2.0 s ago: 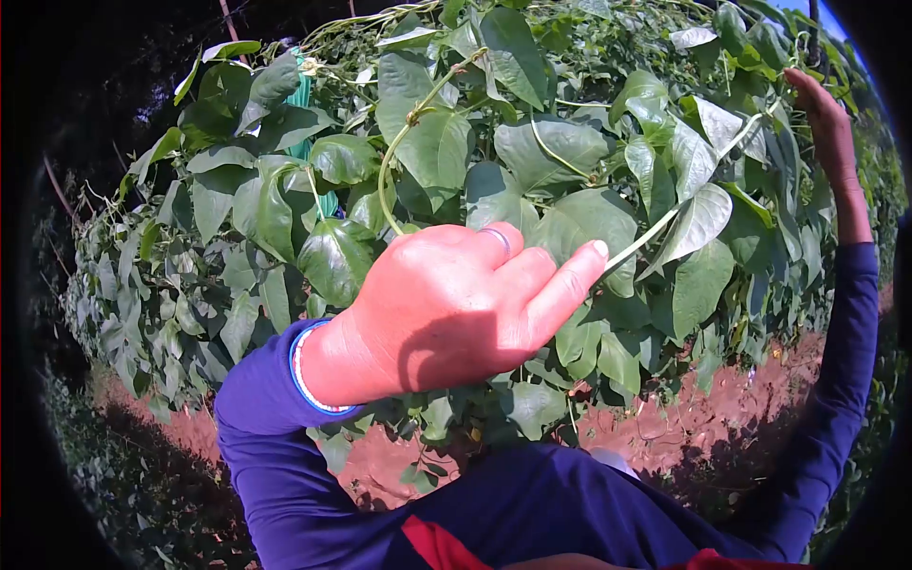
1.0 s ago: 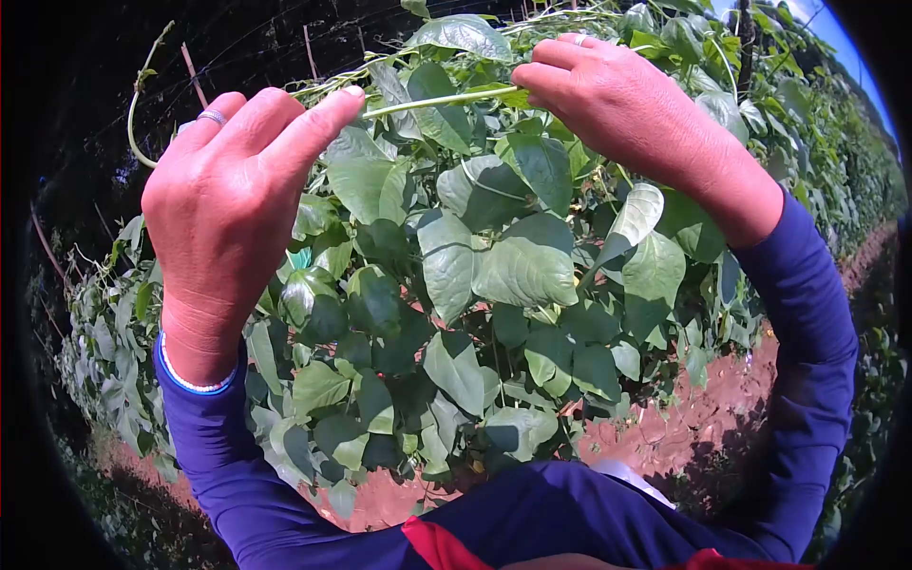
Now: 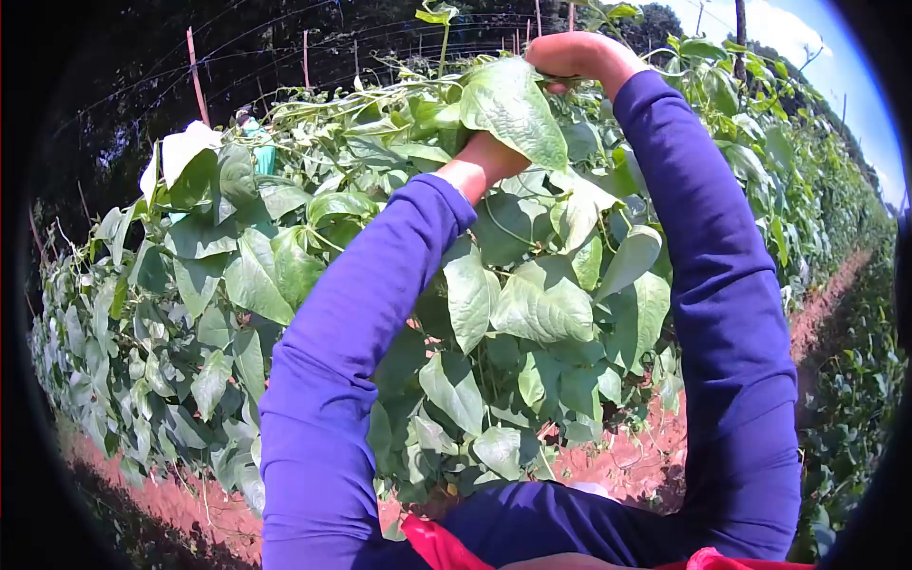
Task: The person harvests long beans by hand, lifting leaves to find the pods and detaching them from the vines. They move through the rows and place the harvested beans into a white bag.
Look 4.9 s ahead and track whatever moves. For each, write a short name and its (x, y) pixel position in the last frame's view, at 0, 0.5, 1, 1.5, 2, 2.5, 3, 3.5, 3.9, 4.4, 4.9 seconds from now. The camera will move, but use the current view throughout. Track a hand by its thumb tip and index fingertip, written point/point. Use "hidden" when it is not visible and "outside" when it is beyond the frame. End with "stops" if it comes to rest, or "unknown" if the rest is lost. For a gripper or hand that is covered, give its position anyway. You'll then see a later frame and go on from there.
long green vine shoot with leaves: (499, 88) (541, 21) (518, 15) (535, 12) (462, 58) (435, 64) (410, 69) (386, 76) (452, 82) stops
thin bean stem with broad leaf: (510, 228) (510, 228) (510, 228) (510, 228) (510, 228) (510, 228) (510, 228) (510, 228) (510, 228) (510, 228) (525, 247)
left hand: (542, 142)/(535, 127) (512, 22)/(530, 37) outside outside (362, 68)/(371, 65) (345, 95)/(362, 69) (345, 85)/(349, 77) (278, 112)/(290, 110) (356, 111)/(358, 59) (504, 232)/(503, 189) (497, 243)/(504, 229)
right hand: (527, 80)/(536, 89) outside (800, 538)/outside outside (791, 565)/(797, 541) (793, 452)/(814, 433) (800, 454)/(818, 440) (797, 454)/(814, 437) (789, 440)/(806, 422) (778, 467)/(792, 449) (772, 454)/(782, 436)

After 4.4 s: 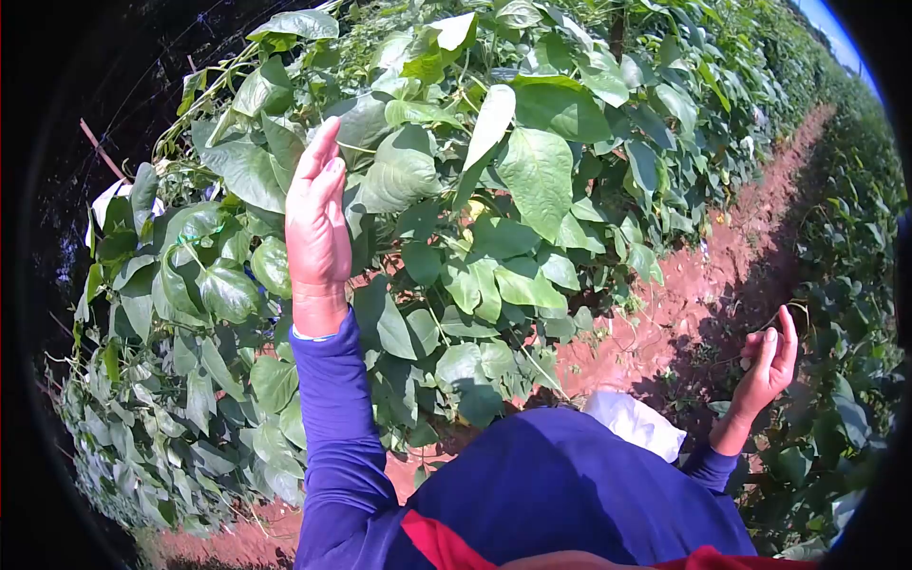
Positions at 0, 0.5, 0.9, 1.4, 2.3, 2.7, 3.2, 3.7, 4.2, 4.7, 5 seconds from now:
thin bean stem with broad leaf: (359, 142) (378, 162) (430, 189) (394, 186) hidden hidden hidden hidden hidden hidden hidden
left hand: (328, 160)/(328, 121) (344, 170)/(358, 154) (400, 203)/(415, 198) (408, 240)/(370, 191) (485, 436)/(485, 409) (617, 439)/(627, 396) (643, 390)/(658, 354) (633, 199)/(640, 215) (655, 223)/(654, 219) (697, 245)/(689, 238) (664, 249)/(657, 239)
right hand: (771, 331)/(784, 308) (760, 316)/(767, 293) (748, 313)/(754, 293) (725, 275)/(730, 258) (540, 421)/(539, 407) (646, 435)/(650, 425) (669, 383)/(661, 375) (646, 241)/(636, 238) (736, 71)/(729, 66) outside outside

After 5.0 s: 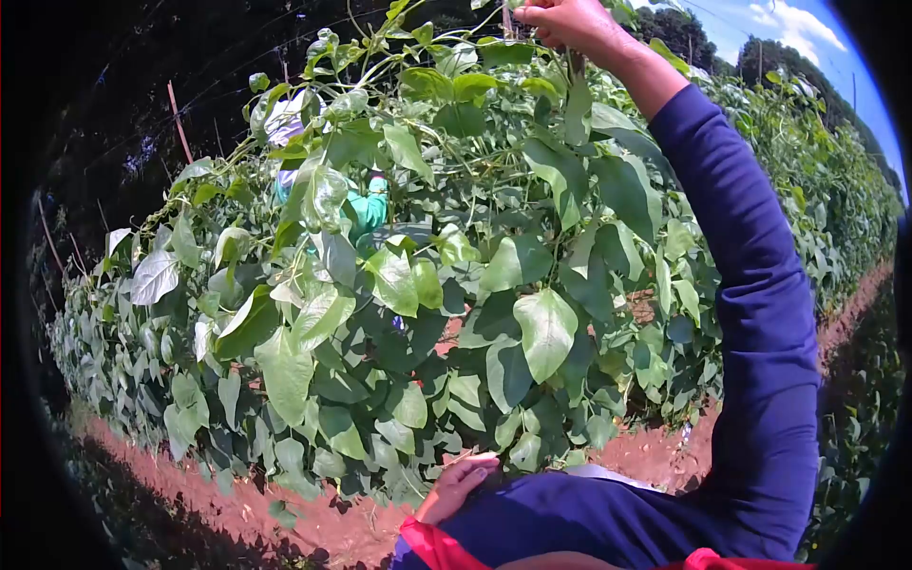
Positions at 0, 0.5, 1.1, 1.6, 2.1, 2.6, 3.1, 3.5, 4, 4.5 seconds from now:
tangled leafy bean vine: (413, 51) (415, 42) (406, 46) (397, 67) (440, 51) (380, 62) (416, 39) (429, 47) (413, 52) (410, 62)
left hand: (483, 473)/(492, 458) (516, 275)/(540, 229) (433, 45)/(436, 32) (444, 56)/(446, 46) (436, 47)/(441, 53) (385, 27)/(394, 23) (373, 23)/(368, 25) (406, 58)/(394, 67) (393, 67)/(380, 59) (468, 123)/(467, 98)
right hand: (523, 12)/(529, 20) outside outside (458, 31)/(466, 38) (472, 86)/(488, 90) (389, 104)/(387, 82) (548, 92)/(538, 91) (518, 0)/outside (433, 25)/(464, 28) (409, 46)/(440, 41)

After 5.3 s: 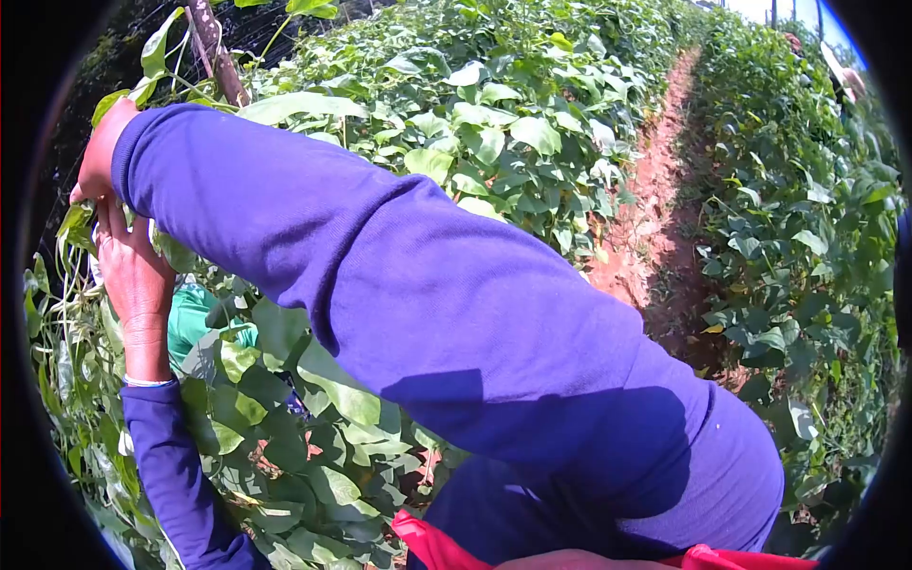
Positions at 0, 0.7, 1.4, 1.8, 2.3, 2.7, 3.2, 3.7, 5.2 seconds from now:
tangled leafy bean vine: (83, 221) (85, 242) hidden hidden (94, 214) hidden hidden hidden hidden
bunch of thin green vine shoots: hidden hidden hidden hidden hidden outside outside outside (576, 26)
left hand: (139, 240)/(134, 196) (121, 221)/(118, 210) (89, 211)/(96, 173) unknown
right hand: (78, 207)/(100, 167) (84, 225)/(102, 187) (655, 327)/(663, 313) (673, 404)/(681, 404) (690, 370)/(692, 370) (689, 393)/(693, 392) (641, 105)/(639, 84) (618, 38)/(620, 32) (608, 90)/(606, 96)

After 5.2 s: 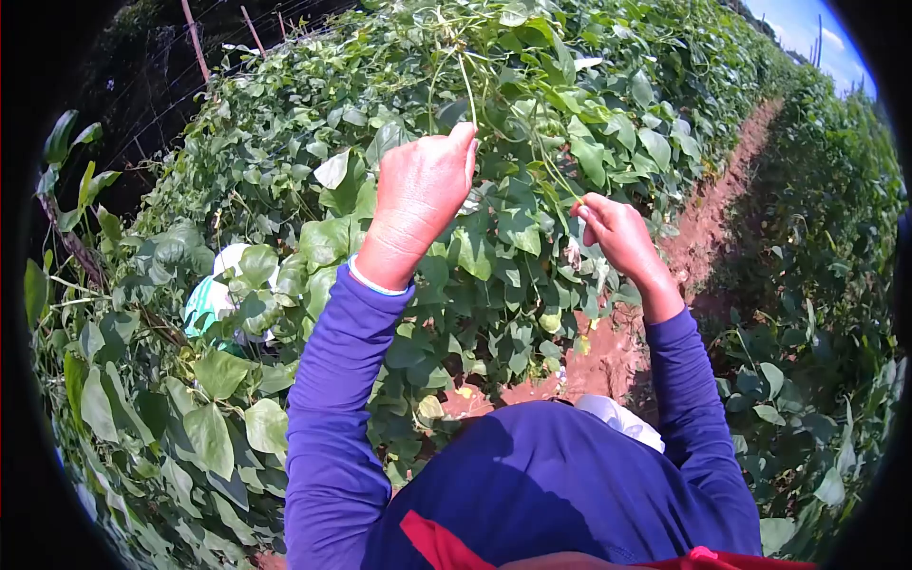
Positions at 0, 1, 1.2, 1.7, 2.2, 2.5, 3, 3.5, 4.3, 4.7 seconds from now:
bunch of thin green vine shoots: (484, 93) (451, 98) (465, 88) (441, 70) (446, 73) (451, 83) (474, 81) (553, 136) (424, 161) (422, 177)
left hand: (474, 143)/(471, 134) (463, 164)/(454, 161) (479, 155)/(468, 158) (461, 140)/(453, 142) (491, 145)/(483, 134) (506, 154)/(492, 133) (497, 173)/(496, 122) (503, 181)/(509, 174) (458, 214)/(467, 190) (441, 239)/(453, 230)
right hand: (581, 208)/(580, 213) (472, 78)/(484, 46) (464, 15)/(462, 8) outside (482, 28)/(491, 19) (430, 83)/(455, 87) (533, 51)/(520, 55) (665, 216)/(652, 209) (552, 292)/(536, 272) (532, 174)/(505, 158)

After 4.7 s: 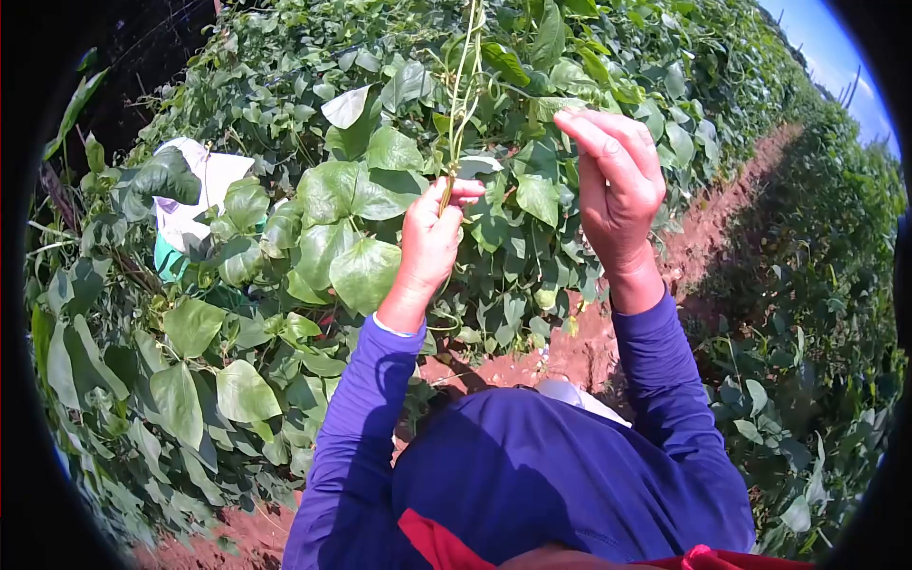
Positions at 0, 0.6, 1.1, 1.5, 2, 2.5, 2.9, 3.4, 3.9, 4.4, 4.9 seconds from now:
bunch of thin green vine shoots: (459, 121) (468, 130) (440, 152) (413, 162) (364, 114) (243, 226) (98, 123) outside (192, 15) (169, 62) (173, 61)
left hand: (461, 196)/(475, 187) (442, 206)/(453, 186) (429, 248)/(453, 254) (384, 280)/(412, 250) (301, 274)/(320, 265) (199, 370)/(228, 355) unknown
right hand: (585, 141)/(565, 116) (514, 226)/(520, 219) (457, 302)/(433, 290) (408, 321)/(380, 321) (431, 303)/(392, 303) (354, 51)/(275, 14) (243, 21)/(231, 4) outside (220, 31)/(255, 36) (199, 22)/(237, 33) outside

